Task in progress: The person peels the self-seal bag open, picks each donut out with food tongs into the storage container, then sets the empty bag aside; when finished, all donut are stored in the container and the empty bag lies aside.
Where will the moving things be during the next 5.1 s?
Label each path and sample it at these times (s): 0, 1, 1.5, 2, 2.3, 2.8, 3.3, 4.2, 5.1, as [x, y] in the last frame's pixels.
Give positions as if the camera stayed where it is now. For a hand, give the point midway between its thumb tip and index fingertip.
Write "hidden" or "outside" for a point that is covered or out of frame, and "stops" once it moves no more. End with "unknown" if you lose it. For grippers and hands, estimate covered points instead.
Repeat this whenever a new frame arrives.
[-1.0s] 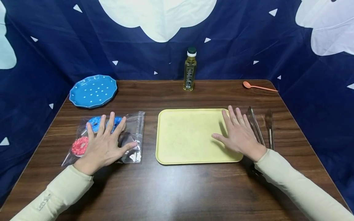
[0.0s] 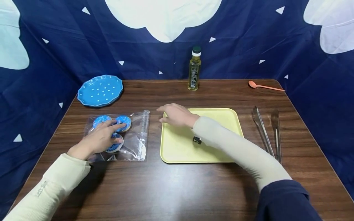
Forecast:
right hand: [153, 115] [140, 114] [149, 115] [139, 123] [141, 125] [145, 129] [148, 135] [148, 147] [205, 146]

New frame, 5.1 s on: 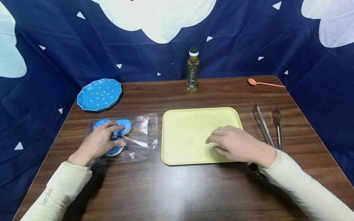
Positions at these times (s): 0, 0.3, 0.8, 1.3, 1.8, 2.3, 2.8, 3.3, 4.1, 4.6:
metal food tongs: [272, 132] [272, 132] [272, 132] [273, 134] [267, 125] [220, 119] [187, 126] [168, 127] [150, 125] [152, 126]
left hand: [119, 134] [116, 132] [115, 131] [112, 130] [110, 126] [107, 125] [106, 124] [106, 124] [108, 125] [111, 127]
right hand: [205, 147] [233, 144] [266, 137] [272, 149] [271, 138] [231, 128] [197, 129] [174, 128] [153, 125] [156, 128]

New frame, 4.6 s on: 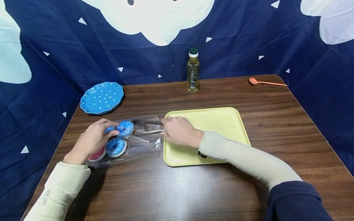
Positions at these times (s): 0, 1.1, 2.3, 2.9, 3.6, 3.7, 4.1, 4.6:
metal food tongs: [153, 128] [153, 129] [203, 124] [217, 124] [221, 123] [217, 122] [189, 126] [164, 134]
blue frosted donut: [125, 128] [129, 127] [174, 119] [189, 118] stops
left hand: [113, 129] [110, 127] [107, 133] stops
right hand: [157, 129] [159, 133] [210, 130] [224, 130] [228, 128] [225, 128] [198, 129] [171, 135]

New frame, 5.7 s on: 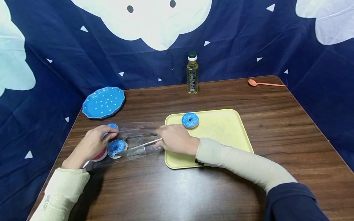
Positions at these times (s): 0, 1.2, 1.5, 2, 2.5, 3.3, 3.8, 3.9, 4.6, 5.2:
metal food tongs: [145, 139] [175, 130] [187, 128] [206, 125] [227, 124] [244, 125] [245, 125] [245, 124] [228, 123] [198, 126]
blue frosted donut: [117, 149] [145, 133] [154, 128] [175, 122] [195, 117] [214, 117] stops
right hand: [151, 142] [183, 131] [194, 130] [215, 131] [237, 131] [254, 134] [255, 133] [255, 132] [237, 129] [207, 130]

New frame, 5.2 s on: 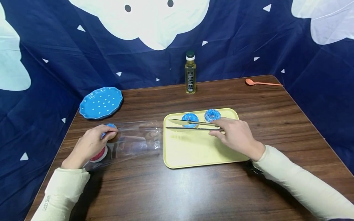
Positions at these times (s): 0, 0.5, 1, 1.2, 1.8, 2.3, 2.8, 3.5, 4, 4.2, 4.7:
metal food tongs: [197, 126] [174, 130] [151, 136] [141, 135] [131, 131] [127, 131] [131, 132] [161, 135] [151, 133] [149, 135] [164, 135]
blue frosted donut: [110, 130] [110, 130] [110, 130] [110, 130] [110, 130] [107, 133] [110, 132] [130, 137] [130, 137] [130, 138] [141, 138]
right hand: [205, 129] [183, 132] [157, 136] [150, 135] [138, 132] [135, 132] [140, 135] [170, 136] [160, 135] [157, 136] [173, 136]

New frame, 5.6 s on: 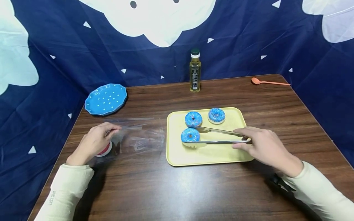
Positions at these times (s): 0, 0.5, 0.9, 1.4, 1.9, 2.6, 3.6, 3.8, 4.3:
metal food tongs: [217, 136] [241, 139] [254, 138] [258, 139] [258, 134] [201, 123] [151, 131] [140, 134] [132, 135]
blue frosted donut: [190, 137] [212, 141] [222, 140] stops
right hand: [228, 140] [252, 141] [266, 139] [271, 140] [271, 135] [211, 123] [157, 129] [148, 131] [135, 134]

